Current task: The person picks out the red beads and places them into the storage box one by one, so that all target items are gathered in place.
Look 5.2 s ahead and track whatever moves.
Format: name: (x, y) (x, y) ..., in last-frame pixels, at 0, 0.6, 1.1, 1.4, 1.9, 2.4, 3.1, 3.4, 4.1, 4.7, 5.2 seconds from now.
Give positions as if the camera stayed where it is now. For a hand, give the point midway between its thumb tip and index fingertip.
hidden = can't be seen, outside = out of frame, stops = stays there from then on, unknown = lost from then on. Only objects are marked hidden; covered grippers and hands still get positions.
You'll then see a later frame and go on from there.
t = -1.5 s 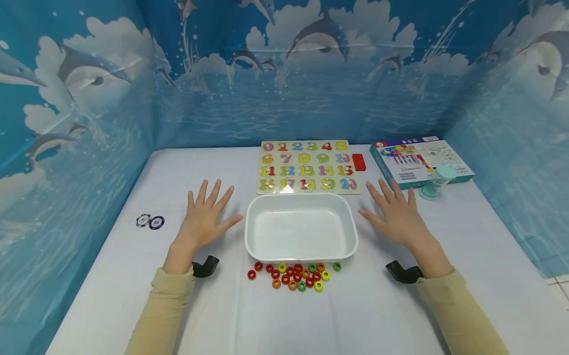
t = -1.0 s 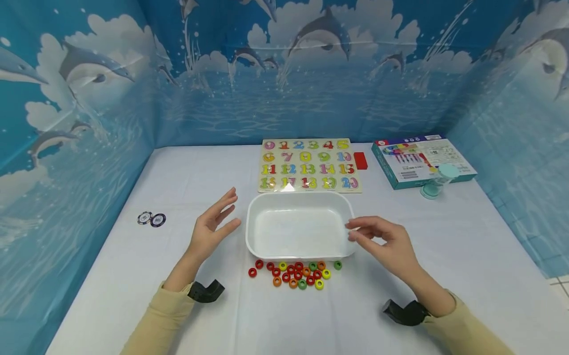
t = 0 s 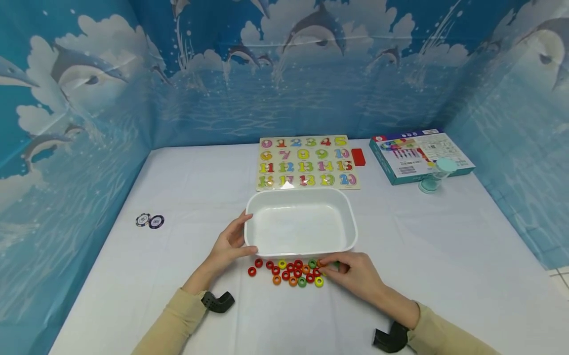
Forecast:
red bead: (317, 272) (316, 272) (317, 275) (316, 246) (274, 210) (264, 220) stops
red bead: (310, 279) (310, 279) (310, 279) (310, 279) (310, 279) (310, 279) (310, 279) (310, 279) (311, 277) (299, 242) (275, 212)
right hand: (330, 268) (325, 274) (326, 276) (323, 247) (281, 209) (269, 218) (308, 231) (319, 277) (318, 279) (306, 245) (282, 212)

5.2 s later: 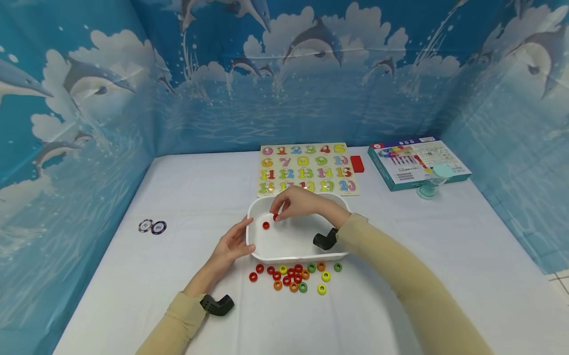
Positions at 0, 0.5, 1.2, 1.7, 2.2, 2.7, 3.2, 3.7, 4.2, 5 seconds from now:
red bead: (298, 278) (298, 278) (298, 278) (298, 278) (298, 278) (297, 278) (299, 280) (288, 219) (278, 218) (279, 222)
right hand: (283, 217) (279, 223) (289, 221) (312, 275) (305, 276) (304, 278) (306, 282) (296, 221) (285, 217) (284, 223)

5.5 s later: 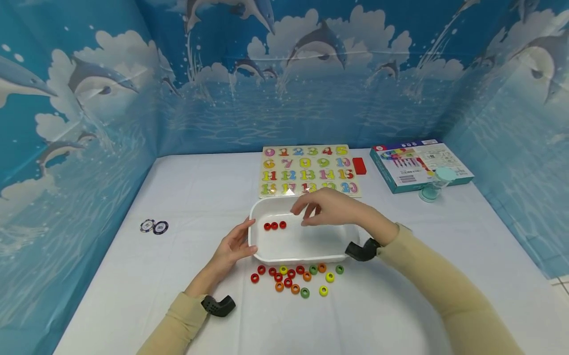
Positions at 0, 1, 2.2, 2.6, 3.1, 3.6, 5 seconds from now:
red bead: (300, 269) (301, 271) (302, 268) (295, 210) (290, 222) stops
right hand: (305, 221) (308, 274) (310, 270) (303, 210) (297, 221) (295, 222) (300, 279)

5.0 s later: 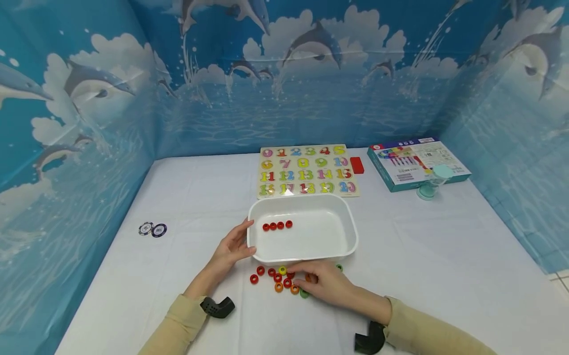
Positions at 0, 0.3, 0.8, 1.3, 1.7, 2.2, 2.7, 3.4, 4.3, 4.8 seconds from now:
red bead: (291, 275) (291, 275) (296, 283) (294, 216) (295, 219) (295, 224) stops
right hand: (299, 279) (299, 279) (302, 282) (302, 218) (303, 218) (303, 224) (307, 211) (300, 276) (293, 285) (296, 283)

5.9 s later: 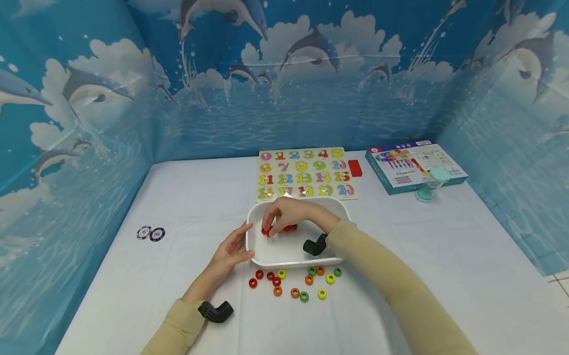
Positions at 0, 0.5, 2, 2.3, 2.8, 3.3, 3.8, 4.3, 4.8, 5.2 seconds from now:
red bead: (276, 282) (276, 282) (276, 282) (276, 282) (276, 282) (278, 281) (279, 284) (275, 226) (272, 231) (272, 238)
right hand: (275, 231) (271, 240) (277, 288) (279, 289) (280, 283) (283, 282) (285, 285) (283, 227) (279, 230) (277, 236)

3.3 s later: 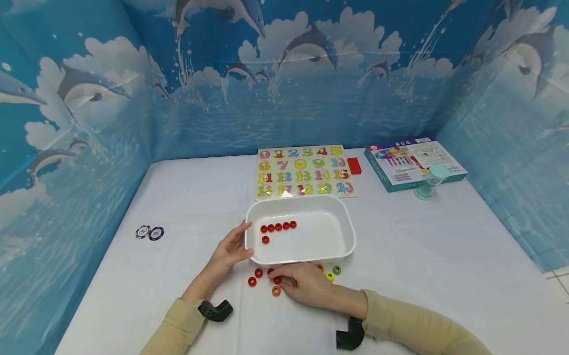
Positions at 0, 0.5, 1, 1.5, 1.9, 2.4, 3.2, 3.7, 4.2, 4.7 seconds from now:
red bead: (277, 280) (278, 284) (274, 225) (271, 230) (271, 237) stops
right hand: (282, 282) (284, 284) (282, 226) (278, 229) (276, 235) (282, 228) (277, 282) stops

